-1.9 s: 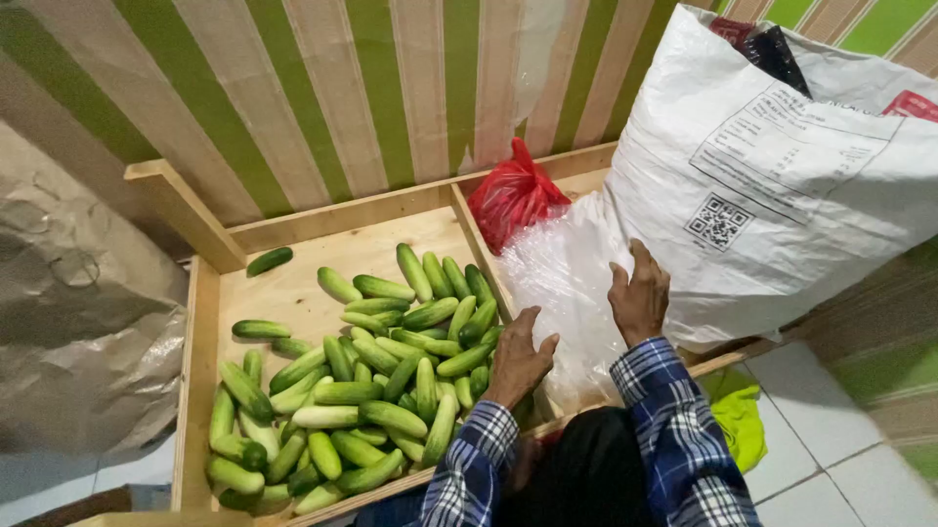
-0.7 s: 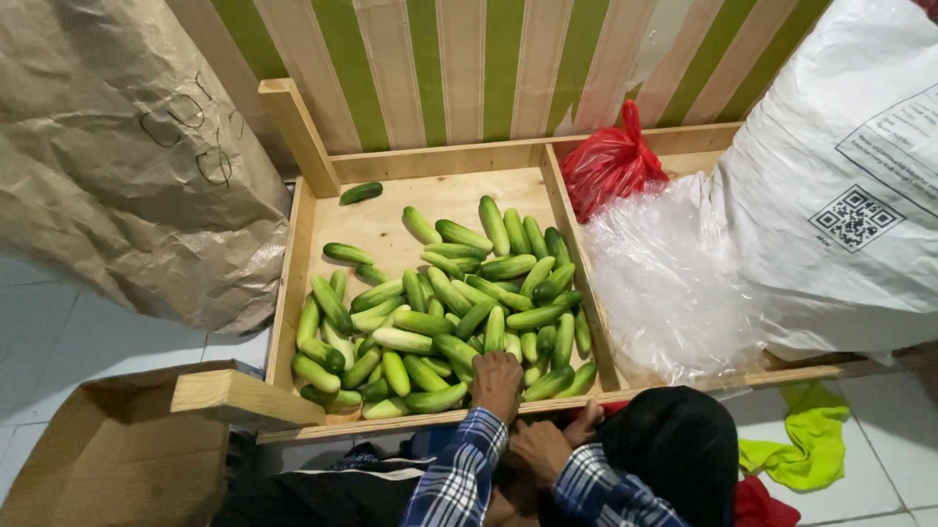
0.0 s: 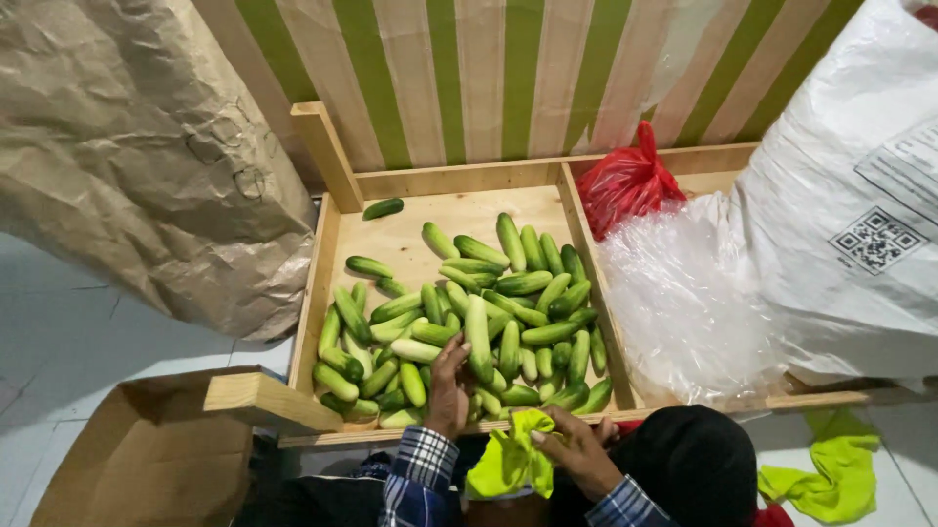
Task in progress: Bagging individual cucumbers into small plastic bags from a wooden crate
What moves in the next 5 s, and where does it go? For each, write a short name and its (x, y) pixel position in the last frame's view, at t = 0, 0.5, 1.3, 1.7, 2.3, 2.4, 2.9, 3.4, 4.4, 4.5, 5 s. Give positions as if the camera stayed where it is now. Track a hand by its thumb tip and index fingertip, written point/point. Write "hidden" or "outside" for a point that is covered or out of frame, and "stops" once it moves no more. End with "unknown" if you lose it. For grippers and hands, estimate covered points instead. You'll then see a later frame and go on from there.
pale green cucumber: (478, 338) (473, 357) (491, 376) (477, 372) (495, 385) (507, 390) (512, 387) (519, 385) (522, 382) (515, 376) (511, 380)
neon yellow-green cloth: (513, 457) (499, 412) (504, 391) (491, 410) (501, 380) (523, 325) (525, 324) (530, 327) (538, 335) (528, 343) (520, 339)
left hand: (469, 345)/(476, 327) (456, 353)/(470, 358) (479, 364)/(491, 342) (465, 360)/(477, 335) (477, 374)/(493, 347) (493, 370)/(509, 346) (504, 360)/(510, 342) (513, 358)/(518, 342) (515, 361)/(526, 356) (505, 356)/(519, 345) (498, 357)/(510, 355)
right hand: (531, 432)/(522, 425) (509, 435)/(515, 397) (516, 396)/(511, 372) (509, 419)/(503, 394) (524, 398)/(516, 369) (533, 333)/(532, 319) (538, 333)/(532, 316) (542, 339)/(537, 317) (546, 343)/(543, 328) (540, 357)/(537, 338) (533, 365)/(529, 335)

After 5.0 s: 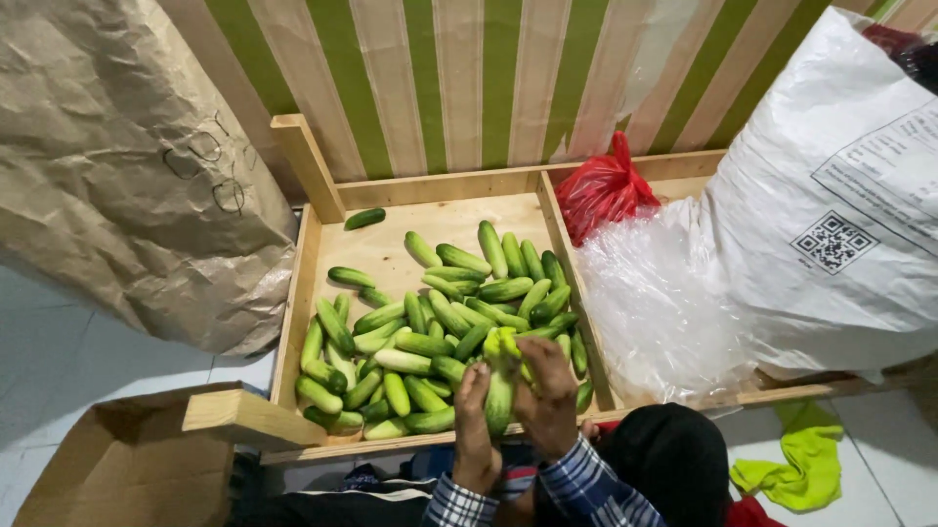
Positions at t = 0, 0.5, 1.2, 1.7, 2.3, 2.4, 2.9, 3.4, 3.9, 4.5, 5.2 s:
pale green cucumber: (498, 388) (474, 391) (548, 349) (585, 326) (549, 313) (543, 315) (488, 336) (458, 345) (489, 349) (497, 365) (486, 346)
neon yellow-green cloth: (506, 348) (496, 354) (492, 393) stops
small clear plastic bag: hidden hidden hidden (608, 334) (582, 303) (579, 306) (544, 361) (496, 335) (480, 328) (465, 346) (442, 367)
left hand: (485, 366)/(497, 363) (463, 379)/(466, 369) (549, 325)/(551, 331) (593, 302)/(591, 311) (549, 289)/(558, 295) (543, 291)/(553, 295) (490, 320)/(500, 311) (462, 333)/(465, 316) (487, 354)/(478, 328) (461, 354)/(451, 363) (419, 362)/(417, 350)
right hand: (519, 372)/(514, 343) (498, 358)/(503, 343) (592, 333)/(605, 318) (598, 337)/(603, 335) (590, 318)/(597, 305) (592, 310)/(607, 284) (542, 317)/(542, 303) (524, 316)/(526, 299) (499, 337)/(499, 324) (469, 342)/(481, 332) (480, 362)/(468, 314)

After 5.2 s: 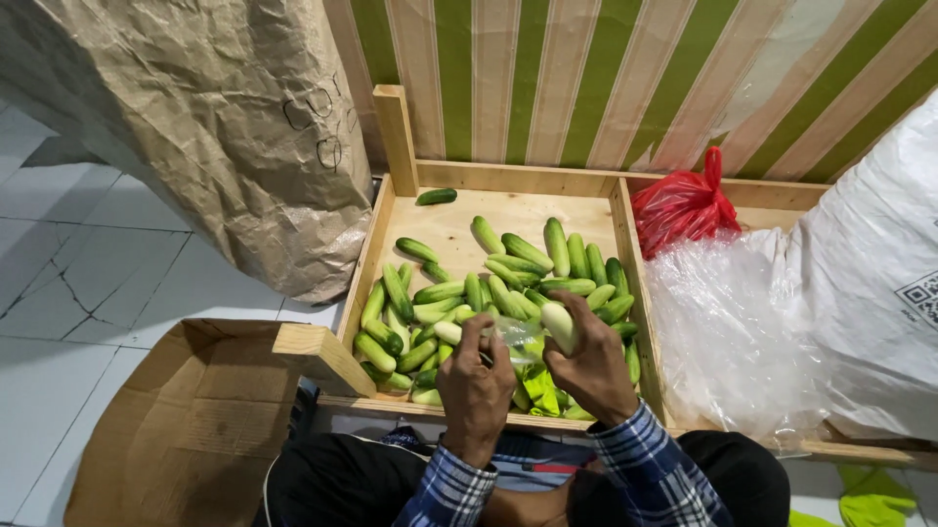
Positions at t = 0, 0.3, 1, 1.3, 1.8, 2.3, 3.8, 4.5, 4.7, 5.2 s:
pale green cucumber: (561, 331) (565, 326) (552, 349) (551, 353) (544, 361) (535, 365) (531, 378) (528, 373) (527, 366) (531, 377)
small clear plastic bag: (516, 343) (525, 348) (521, 366) (533, 363) (531, 372) (532, 368) (531, 376) (534, 366) (530, 359) (531, 369)
left hand: (495, 334)/(496, 322) (511, 336)/(512, 336) (504, 328)/(506, 323) (531, 324)/(534, 325) (543, 321)/(549, 322) (550, 319)/(552, 318) (509, 348)/(526, 331) (518, 356)/(523, 359) (508, 350)/(513, 359) (516, 349)/(520, 350)
right hand: (552, 345)/(549, 297) (552, 339)/(550, 303) (542, 373)/(532, 326) (557, 379)/(538, 330) (548, 373)/(553, 334) (554, 368)/(558, 339) (560, 360)/(545, 342) (577, 350)/(553, 318) (563, 360)/(556, 342) (561, 348)/(544, 338)

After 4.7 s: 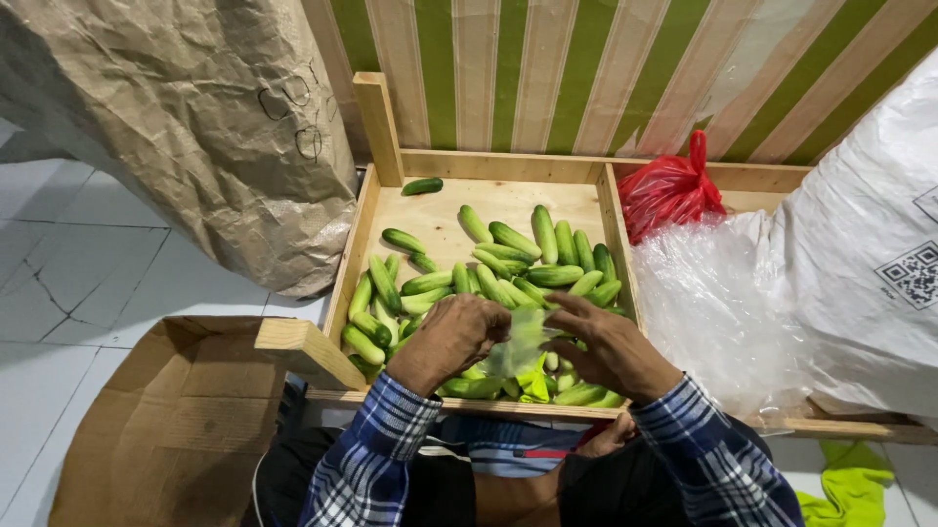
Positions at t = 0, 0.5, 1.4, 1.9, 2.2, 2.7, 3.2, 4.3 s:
left hand: (496, 336)/(502, 345) (504, 335)/(509, 335) (516, 321)/(521, 313) (527, 316)/(537, 312) (530, 311)/(535, 305) (523, 324)/(526, 311) (532, 318)/(519, 299) (533, 320)/(528, 308)
right hand: (551, 344)/(544, 326) (550, 333)/(532, 323) (540, 323)/(533, 313) (536, 317)/(530, 304) (527, 326)/(534, 300) (532, 318)/(533, 306) (529, 325)/(533, 311) (535, 329)/(537, 309)

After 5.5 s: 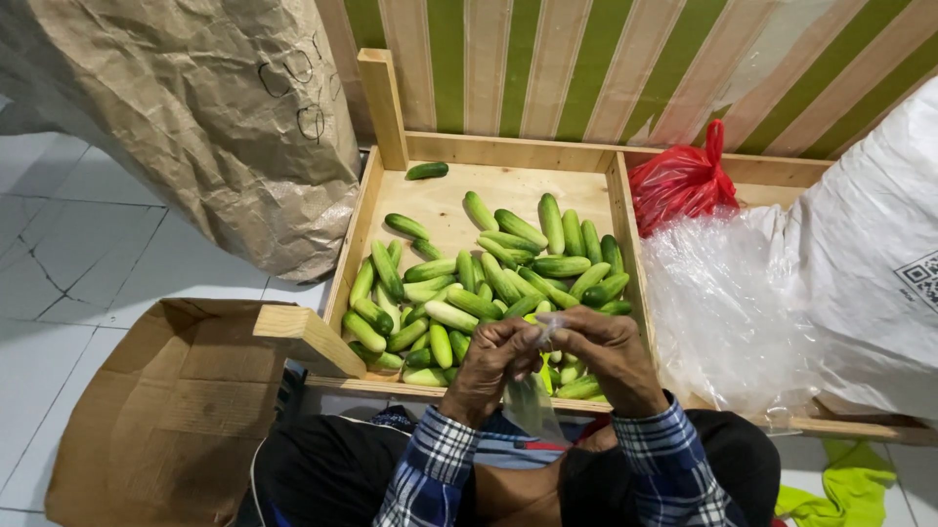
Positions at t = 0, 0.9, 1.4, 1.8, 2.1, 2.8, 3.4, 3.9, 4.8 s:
pale green cucumber: (523, 384) (526, 384) (513, 350) (520, 373) (525, 379) (513, 356) (507, 351) (491, 374) (493, 373)
small clear plastic bag: (529, 384) (530, 384) (517, 344) (520, 361) (524, 372) (513, 356) (506, 352) (492, 360) (490, 359)
left hand: (538, 330)/(542, 344) (543, 329)/(550, 339) (523, 320)/(537, 306) (503, 342)/(536, 350) (506, 350)/(542, 339) (502, 377)/(496, 374) (495, 358)/(497, 361) (473, 364)/(484, 340) (479, 344)/(483, 338)
right hand: (549, 337)/(540, 315) (548, 334)/(541, 317) (537, 324)/(539, 311) (537, 359)/(525, 340) (560, 396)/(541, 386) (503, 410)/(501, 400) (501, 388)/(500, 377) (495, 357)/(492, 354) (489, 336)/(489, 331)

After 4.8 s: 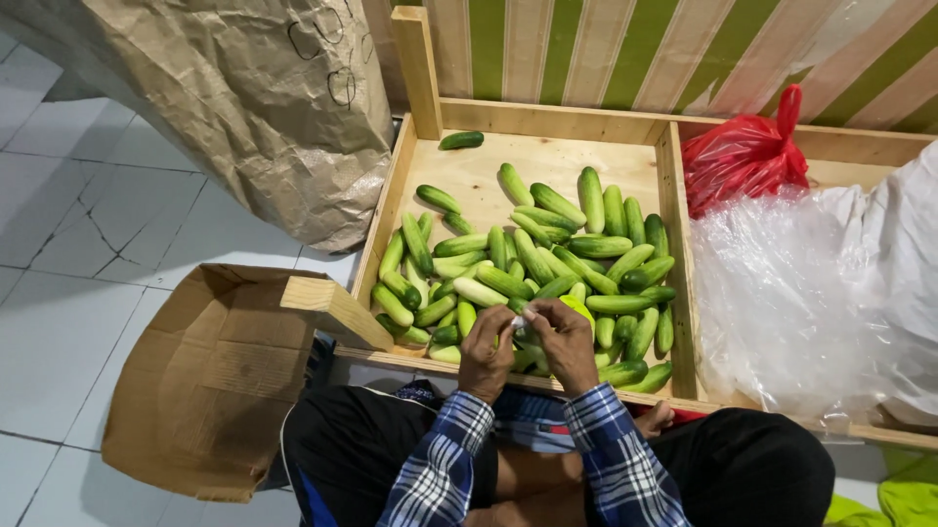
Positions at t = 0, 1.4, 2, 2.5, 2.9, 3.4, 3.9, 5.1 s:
left hand: (512, 321)/(515, 314) (518, 327)/(522, 317) (527, 333)/(518, 326) (531, 338)/(533, 325) (527, 331)/(521, 320) (527, 330)/(522, 325) (530, 329)/(524, 330) (526, 339)/(523, 330)
right hand: (522, 313)/(522, 308) (521, 333)/(524, 318) (533, 338)/(530, 337) (535, 342)/(531, 342) (534, 334)/(536, 328) (533, 332)/(537, 324) (535, 334)/(533, 332) (523, 333)/(524, 326)

